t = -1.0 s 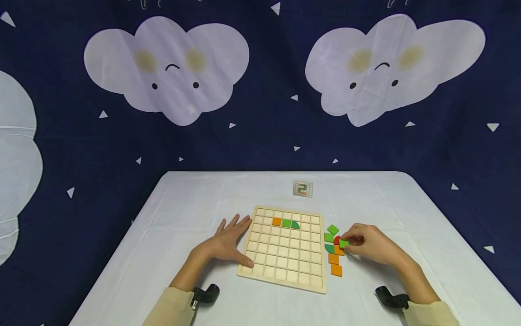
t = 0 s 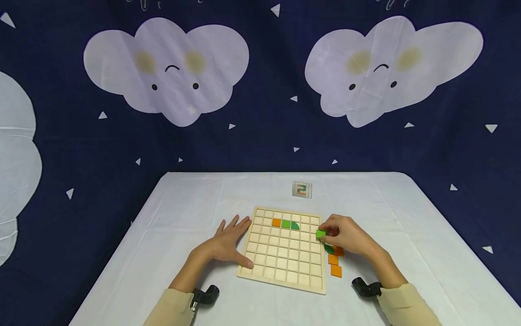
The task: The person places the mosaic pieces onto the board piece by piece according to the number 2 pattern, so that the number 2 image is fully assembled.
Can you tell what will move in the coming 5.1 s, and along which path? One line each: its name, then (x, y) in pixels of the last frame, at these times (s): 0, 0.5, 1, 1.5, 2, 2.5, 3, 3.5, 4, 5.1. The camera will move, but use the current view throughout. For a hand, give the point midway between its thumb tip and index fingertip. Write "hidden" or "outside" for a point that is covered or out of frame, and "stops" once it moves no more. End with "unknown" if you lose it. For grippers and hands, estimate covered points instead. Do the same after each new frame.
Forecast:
light green square tile: (321, 235) (313, 234) (305, 234) (299, 234) stops
right hand: (320, 236) (312, 235) (304, 236) (297, 237) (293, 236) (298, 234) (312, 237) (322, 244) (327, 251) (332, 249)

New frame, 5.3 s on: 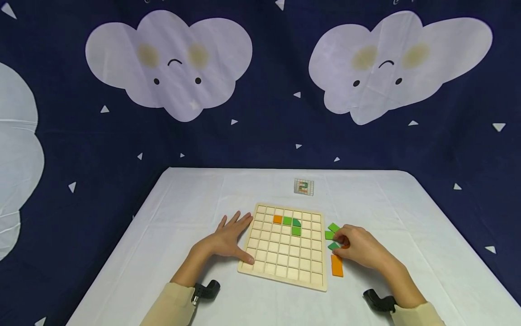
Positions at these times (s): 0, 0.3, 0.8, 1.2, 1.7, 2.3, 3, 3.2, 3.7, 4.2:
teal quarter-circle tile: (333, 246) (333, 246) (334, 246) (333, 245) (326, 242) (312, 239) (301, 239) (299, 239) stops
right hand: (335, 247) (335, 248) (335, 249) (334, 248) (327, 244) (313, 240) (302, 240) (299, 241) stops

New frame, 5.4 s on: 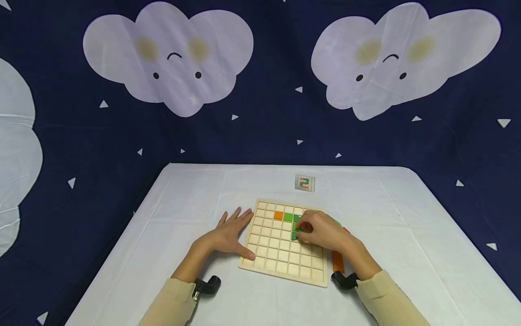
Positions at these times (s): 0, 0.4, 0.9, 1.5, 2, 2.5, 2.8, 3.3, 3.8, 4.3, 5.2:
light green square tile: hidden hidden (330, 232) (330, 232) (331, 232) (331, 232) (331, 232) (330, 230) (320, 229) (311, 229) (293, 231)
right hand: (298, 233) (310, 222) (323, 220) (332, 231) (334, 233) (331, 234) (332, 234) (330, 232) (321, 232) (311, 232) (293, 234)

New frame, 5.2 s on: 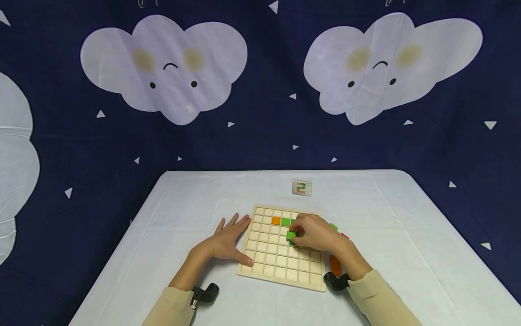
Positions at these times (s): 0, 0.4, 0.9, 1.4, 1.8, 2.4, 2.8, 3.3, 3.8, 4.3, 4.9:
red quarter-circle tile: (345, 236) (345, 236) (345, 236) (345, 236) (345, 236) (345, 236) (345, 236) (344, 238) (342, 238) (339, 236) (328, 233)
right hand: (291, 238) (285, 240) (283, 243) (286, 238) (299, 232) (322, 230) (338, 231) (344, 238) (344, 239) (339, 238) (328, 234)

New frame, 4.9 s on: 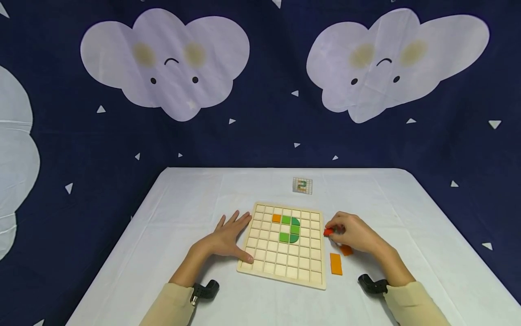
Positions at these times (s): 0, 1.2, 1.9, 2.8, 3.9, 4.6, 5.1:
red quarter-circle tile: (328, 232) (300, 230) (289, 231) (276, 234) stops
right hand: (328, 233) (299, 231) (288, 233) (276, 236) (274, 239) (275, 240) (286, 230)

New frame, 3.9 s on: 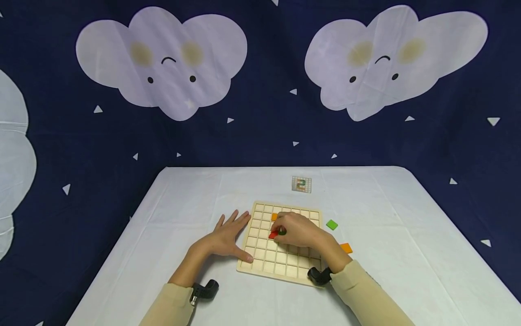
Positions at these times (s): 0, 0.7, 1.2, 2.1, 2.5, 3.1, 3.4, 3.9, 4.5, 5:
right hand: (274, 238) (274, 239) (286, 230) (308, 225) (323, 219) (331, 225) (334, 227) stops

